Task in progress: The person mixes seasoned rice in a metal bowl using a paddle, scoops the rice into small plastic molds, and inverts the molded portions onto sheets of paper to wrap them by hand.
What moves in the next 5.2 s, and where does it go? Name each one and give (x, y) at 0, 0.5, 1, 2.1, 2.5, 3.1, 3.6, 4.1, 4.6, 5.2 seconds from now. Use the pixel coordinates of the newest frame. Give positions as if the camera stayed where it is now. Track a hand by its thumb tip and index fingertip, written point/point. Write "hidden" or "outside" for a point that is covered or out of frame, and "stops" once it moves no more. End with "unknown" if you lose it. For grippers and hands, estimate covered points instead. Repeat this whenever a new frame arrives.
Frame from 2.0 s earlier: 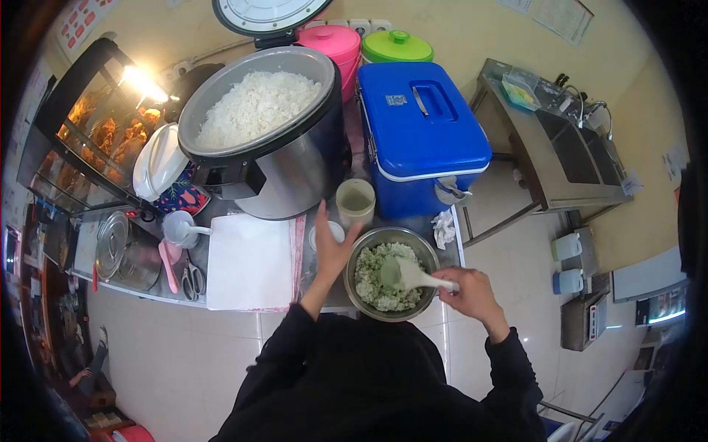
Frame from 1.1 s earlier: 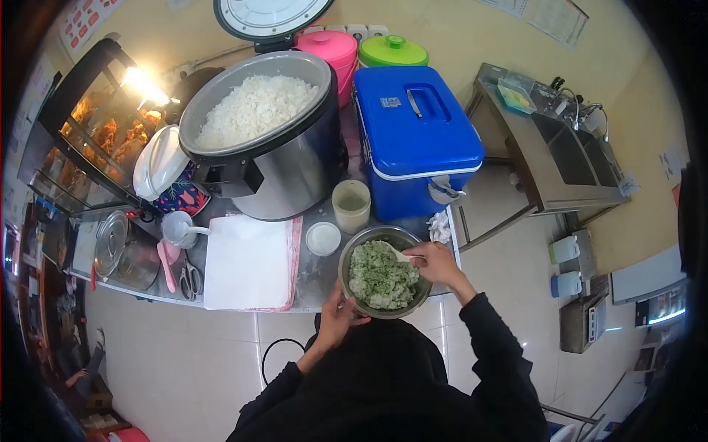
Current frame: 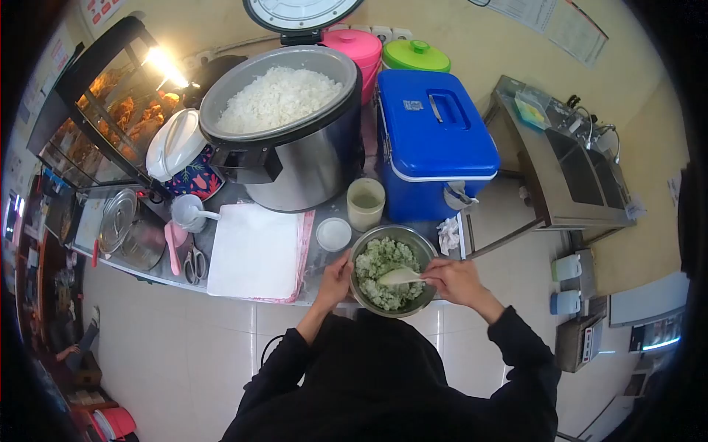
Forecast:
cream rice paddle: (403, 276) (401, 273) (387, 252) (409, 267) (397, 280) (403, 270) (394, 254) (416, 269) (409, 257) (416, 265)
left hand: (351, 264)/(352, 251) (355, 252)/(355, 244) (361, 250)/(366, 245) (349, 250)/(351, 245) (348, 257)/(350, 250) (350, 262)/(352, 255) (350, 258)/(353, 251) (350, 247)/(353, 241) (353, 251)/(355, 244) (353, 253)/(355, 246)
right hand: (432, 279)/(427, 277) (426, 281)/(420, 280) (399, 249)/(393, 249) (436, 280)/(426, 277) (426, 294)/(417, 290) (425, 284)/(420, 280) (411, 256)/(402, 254) (453, 284)/(439, 276) (439, 270)/(426, 265) (440, 276)/(431, 271)

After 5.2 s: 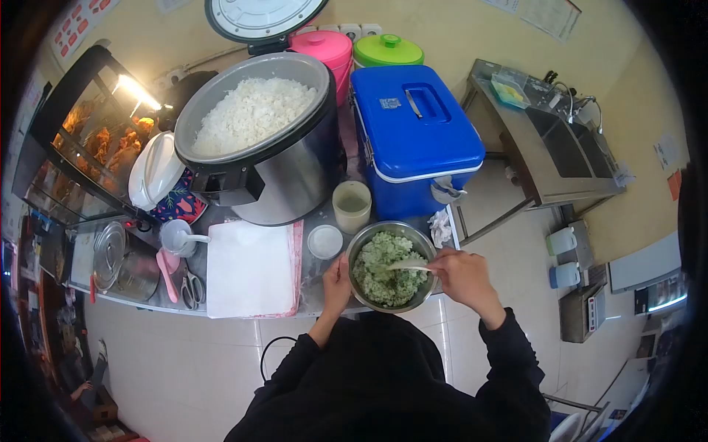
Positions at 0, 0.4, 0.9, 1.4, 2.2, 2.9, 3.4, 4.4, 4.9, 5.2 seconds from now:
cream rice paddle: (412, 265) (404, 280) (403, 249) (418, 259) (412, 276) (388, 280) (398, 260) (403, 281) (398, 266) (412, 256)
left hand: (347, 259)/(348, 251) (349, 258)/(349, 249) (351, 278)/(348, 264) (348, 279)/(348, 265) (345, 237)/(349, 233) (346, 278)/(342, 263) (346, 275)/(343, 261) (353, 234)/(355, 232) (350, 245)/(350, 251) (344, 264)/(346, 261)
right hand: (437, 274)/(427, 270) (433, 284)/(426, 282) (428, 267)/(420, 260) (445, 286)/(435, 277) (450, 286)/(433, 281) (424, 284)/(411, 280) (423, 271)/(415, 269) (441, 282)/(425, 283) (421, 283)/(411, 275) (442, 260)/(432, 256)

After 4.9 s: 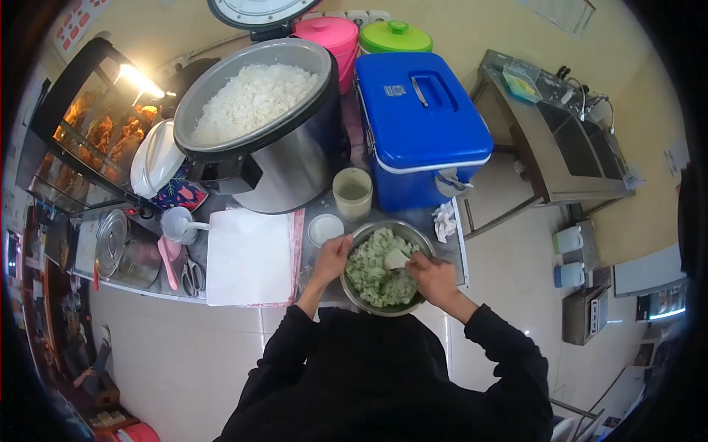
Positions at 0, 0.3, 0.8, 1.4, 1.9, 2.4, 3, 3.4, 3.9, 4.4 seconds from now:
cream rice paddle: (398, 260) (413, 250) (388, 273) (392, 269) (397, 271) (390, 272) (396, 247) (408, 280) (402, 253) (378, 245)
left hand: (350, 236)/(351, 242) (344, 255)/(346, 252) (369, 224)/(375, 227) (354, 244)/(355, 247) (354, 249)/(358, 248) (353, 251)/(355, 255) (353, 261)/(357, 255) (350, 245)/(353, 246) (351, 247)/(352, 241) (350, 248)/(352, 239)
right hand: (422, 278)/(411, 270) (443, 257)/(433, 252) (420, 265)/(410, 268) (419, 284)/(409, 279) (421, 286)/(411, 280) (419, 296)/(408, 289) (423, 253)/(414, 247) (446, 293)/(431, 289) (430, 267)/(418, 261) (401, 237)/(393, 237)

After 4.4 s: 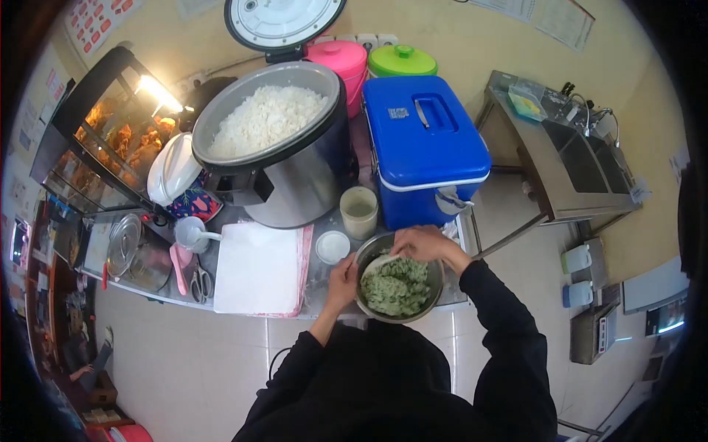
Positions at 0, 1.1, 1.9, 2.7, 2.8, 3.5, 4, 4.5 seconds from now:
cream rice paddle: (382, 261) (402, 290) (421, 289) (404, 277) (384, 294) (389, 274) (422, 291) (411, 291)
left hand: (355, 263)/(357, 255) (359, 272)/(364, 264) (370, 249)/(375, 246) (353, 270)/(357, 260) (357, 276)/(358, 263) (367, 250)/(371, 242) (359, 254)/(363, 252) (358, 258)/(361, 251)
right hand: (403, 253)/(396, 253) (430, 295)/(420, 291) (459, 294)/(440, 292) (435, 292)/(422, 285) (417, 304)/(406, 298) (422, 271)/(413, 274) (460, 289)/(446, 286) (441, 304)/(426, 296)

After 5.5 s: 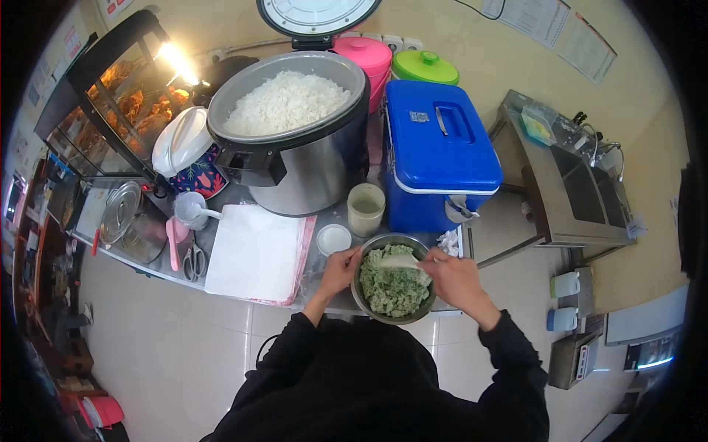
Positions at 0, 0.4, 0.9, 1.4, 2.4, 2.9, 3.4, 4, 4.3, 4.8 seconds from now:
cream rice paddle: (402, 262) (408, 289) (403, 291) (403, 291) (403, 291) (403, 291) (403, 291) (403, 291) (403, 291) hidden
seasoning jar: (365, 209) (365, 209) (365, 209) (368, 219) (221, 274) (101, 288) (112, 247) stops
white jar lid: (333, 240) (333, 240) (327, 235) (367, 198) (208, 252) (90, 274) (106, 236) stops
rice cooker lid: (317, 11) (317, 11) (317, 11) (317, 11) (317, 11) (317, 11) (317, 11) (317, 11) (317, 11) outside
left hand: (360, 253)/(363, 246) (357, 251)/(350, 245) (346, 249)/(319, 212) (378, 220)/(355, 195) (240, 277)/(186, 244) (104, 273)/(88, 279) (119, 238)/(104, 240) (114, 149)/(125, 152) (236, 157)/(232, 138) (261, 153)/(249, 123)
right hand: (435, 274)/(423, 270) (430, 308)/(427, 304) (399, 275)/(401, 245) (399, 265)/(402, 240) (225, 306)/(194, 237) (94, 277)/(82, 251) (128, 230)/(126, 218) (258, 162)/(246, 153) (387, 32)/(386, 25) outside

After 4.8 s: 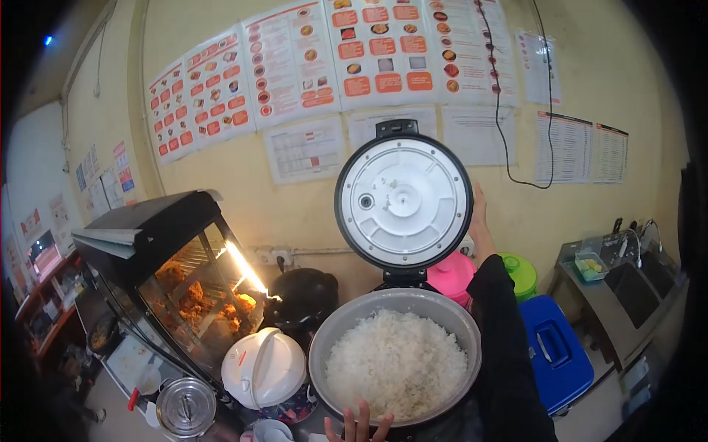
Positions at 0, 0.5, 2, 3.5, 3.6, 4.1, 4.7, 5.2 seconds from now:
rice cooker lid: (404, 200) (394, 214) (397, 342) stops
translucent plastic rice mold: (271, 432) (271, 432) (273, 433) outside outside outside outside outside
left hand: (404, 440)/(387, 413) outside/(383, 424) outside/(263, 425) outside outside outside outside outside
right hand: (477, 183)/(455, 186) (408, 147)/(422, 103) outside outside outside outside outside outside

